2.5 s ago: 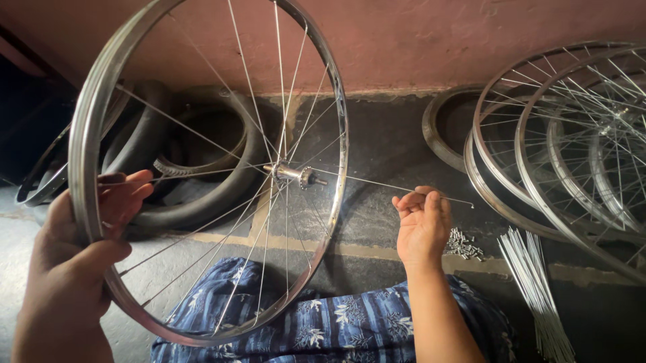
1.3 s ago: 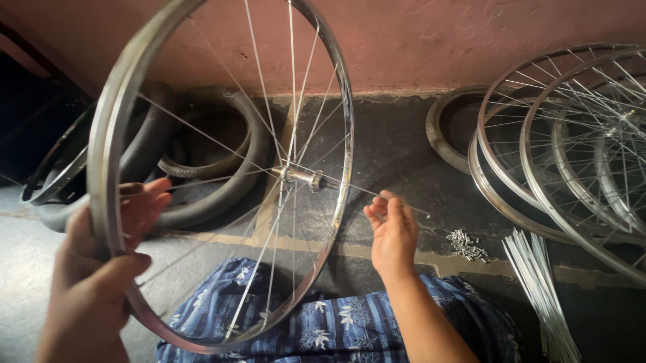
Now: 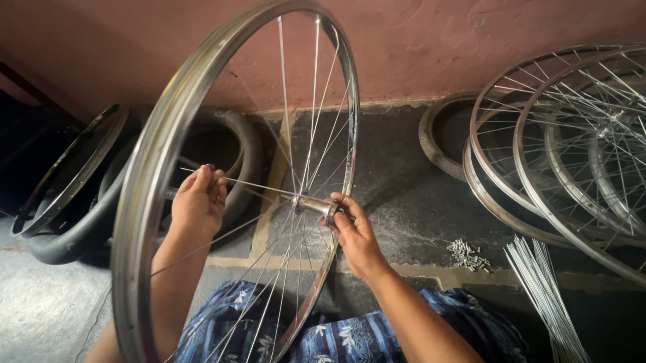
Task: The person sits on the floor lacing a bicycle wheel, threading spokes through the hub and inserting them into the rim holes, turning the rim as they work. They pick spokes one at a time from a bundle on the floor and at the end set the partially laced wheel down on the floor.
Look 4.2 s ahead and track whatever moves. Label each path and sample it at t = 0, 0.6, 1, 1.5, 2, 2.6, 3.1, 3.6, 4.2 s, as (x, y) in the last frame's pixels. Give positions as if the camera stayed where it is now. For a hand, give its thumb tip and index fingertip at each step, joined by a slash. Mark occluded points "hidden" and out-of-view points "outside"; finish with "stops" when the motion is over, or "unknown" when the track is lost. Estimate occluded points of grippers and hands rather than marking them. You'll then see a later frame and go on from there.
partially laced bicycle wheel: (301, 202) (297, 204) (295, 204) (297, 204) (303, 213) (302, 205) (286, 210) (277, 198) (272, 197)
thin steel spoke: (240, 183) (261, 129) (276, 138) (255, 141) (247, 200) (255, 219) (216, 234) (218, 215) (232, 216)
left hand: (203, 166)/(208, 167) (285, 88)/(230, 72) (261, 76)/(267, 78) (212, 110)/(228, 104) (188, 232)/(214, 168) (213, 231)/(244, 220) (155, 285)/(172, 250) (143, 275)/(166, 229) (198, 262)/(211, 230)
right hand: (337, 215)/(331, 195) (328, 222)/(324, 198) (323, 225)/(320, 201) (328, 223)/(325, 199) (336, 212)/(334, 202) (336, 201)/(329, 195) (467, 222)/(465, 217) (451, 237)/(450, 234) (431, 212)/(431, 201)

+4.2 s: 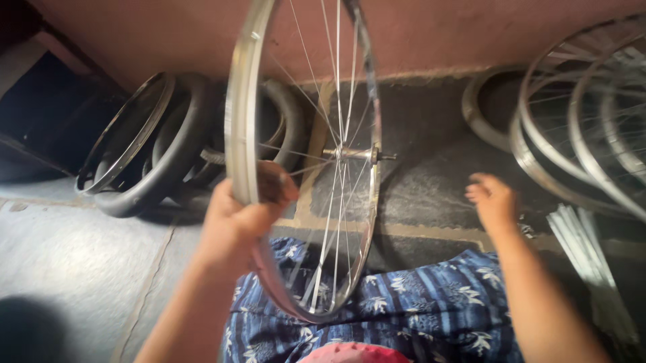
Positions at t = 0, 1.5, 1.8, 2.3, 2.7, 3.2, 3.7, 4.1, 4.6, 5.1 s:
partially laced bicycle wheel: (341, 153) (369, 162) (358, 162) stops
small silver spoke nipple: hidden (401, 338) (404, 330) (453, 226) (430, 215) (415, 210) (415, 219) (416, 229) (419, 222) hidden
left hand: (276, 209)/(286, 181) (402, 228)/(408, 229) (405, 208)/(412, 211) (417, 203)/(426, 202) (416, 204)/(425, 200) (409, 202)/(419, 197) (413, 209)/(430, 204) (409, 216)/(423, 199) (415, 210)/(436, 201) (410, 211)/(422, 217)
right hand: (470, 182)/(470, 172) (405, 342)/(404, 334) (407, 328)/(407, 324) (461, 233)/(465, 219) (432, 224)/(431, 213) (419, 232)/(417, 216) (428, 240)/(420, 225) (419, 234)/(422, 226) (420, 229)/(422, 222) (409, 291)/(447, 261)

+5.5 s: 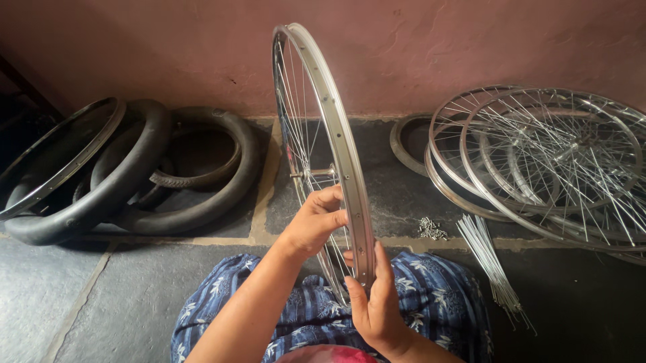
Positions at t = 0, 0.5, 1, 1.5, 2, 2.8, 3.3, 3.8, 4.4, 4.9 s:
partially laced bicycle wheel: (317, 172) (318, 172) (314, 173) (315, 174) (315, 174) (315, 173) (315, 173) (325, 173) (320, 173) (298, 172)
left hand: (350, 215)/(357, 207) (349, 210)/(359, 204) (347, 215)/(358, 224) (350, 215)/(358, 220) (350, 215)/(359, 225) (348, 217)/(358, 226) (340, 226)/(338, 218) (360, 262)/(362, 253) (355, 259)/(366, 255) (288, 216)/(259, 169)
right hand: (348, 281)/(376, 244) (347, 281)/(372, 243) (345, 285)/(368, 249) (344, 287)/(368, 250) (343, 288)/(368, 251) (344, 288)/(368, 251) (345, 293)/(368, 252) (376, 264)/(369, 262) (367, 275)/(348, 264) (312, 297)/(303, 264)

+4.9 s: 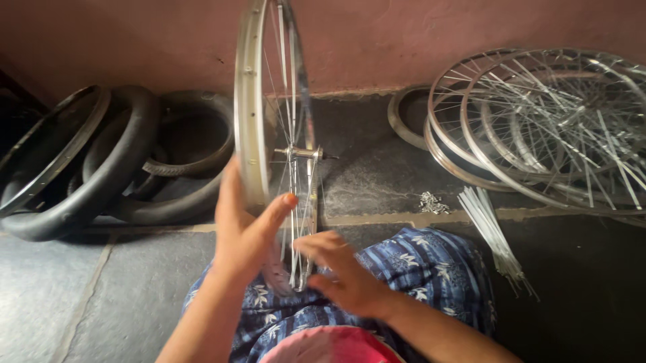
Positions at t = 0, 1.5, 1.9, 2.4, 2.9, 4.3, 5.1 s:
partially laced bicycle wheel: (293, 153) (295, 157) (294, 156) (273, 151) (278, 153) (299, 167) (297, 170)
thin steel spoke: hidden hidden (495, 200) (371, 146) (362, 157) (253, 156) (244, 147)
left hand: (285, 199)/(252, 152) (218, 257)/(195, 198) (205, 256)/(179, 192) (173, 241)/(142, 176) (164, 252)/(135, 183) (200, 191)/(207, 186) (209, 133)/(208, 127)
right hand: (315, 277)/(304, 246) (520, 257)/(530, 258) (519, 233)/(528, 237) (440, 148)/(434, 149) (431, 161)/(419, 161) (327, 183)/(327, 163) (331, 183)/(325, 166)

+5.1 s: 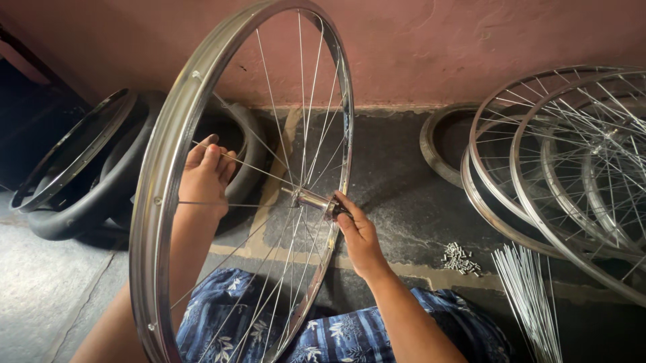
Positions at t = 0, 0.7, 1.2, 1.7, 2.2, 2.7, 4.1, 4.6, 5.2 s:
partially laced bicycle wheel: (303, 197) (298, 197) (298, 196) (300, 195) (295, 199) (306, 193) (307, 200) (317, 200) (309, 199)
thin steel spoke: (247, 166) (252, 136) (274, 115) (249, 167) (248, 209) (262, 201) hidden hidden hidden
left hand: (212, 149)/(214, 142) (223, 98)/(198, 103) (260, 69)/(268, 65) (221, 155)/(230, 146) (222, 268)/(222, 200) (229, 239)/(229, 210) (244, 286)/(252, 230) (271, 296)/(282, 262) (289, 293)/(299, 259)
right hand: (339, 215)/(336, 194) (334, 218)/(330, 195) (334, 219)/(330, 195) (339, 217)/(335, 194) (313, 199)/(305, 186) (327, 193)/(321, 186) (272, 247)/(267, 223) (288, 246)/(291, 235) (307, 258)/(299, 224)

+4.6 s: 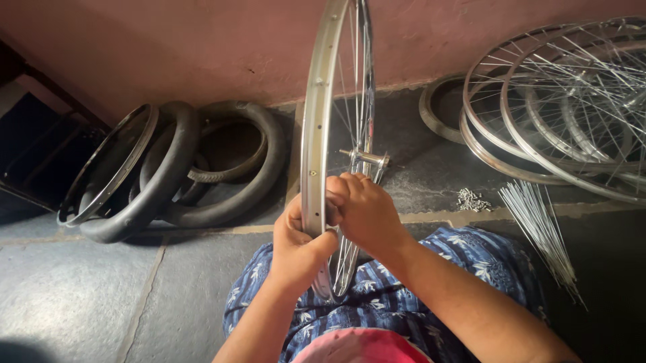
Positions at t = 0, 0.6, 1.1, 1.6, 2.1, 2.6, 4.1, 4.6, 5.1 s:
partially laced bicycle wheel: (353, 156) (347, 157) (339, 144) (338, 136) (336, 137) (346, 142) (341, 154) stops
small silver spoke nipple: hidden hidden hidden hidden hidden hidden (396, 300) (419, 210) (402, 196)
left hand: (330, 235)/(335, 208) (344, 232)/(348, 203) (269, 194)/(270, 174) (239, 178)/(237, 154) (234, 175)/(240, 149) (325, 195)/(322, 175) (394, 202)/(402, 197) (394, 192)/(401, 190) (396, 195)/(402, 193)
right hand: (332, 201)/(335, 190) (349, 209)/(341, 180) (456, 206)/(466, 196) (473, 204)/(474, 201) (473, 202)/(474, 202) (422, 214)/(417, 216) (401, 302)/(402, 300) (428, 214)/(429, 203) (408, 200)/(407, 192)

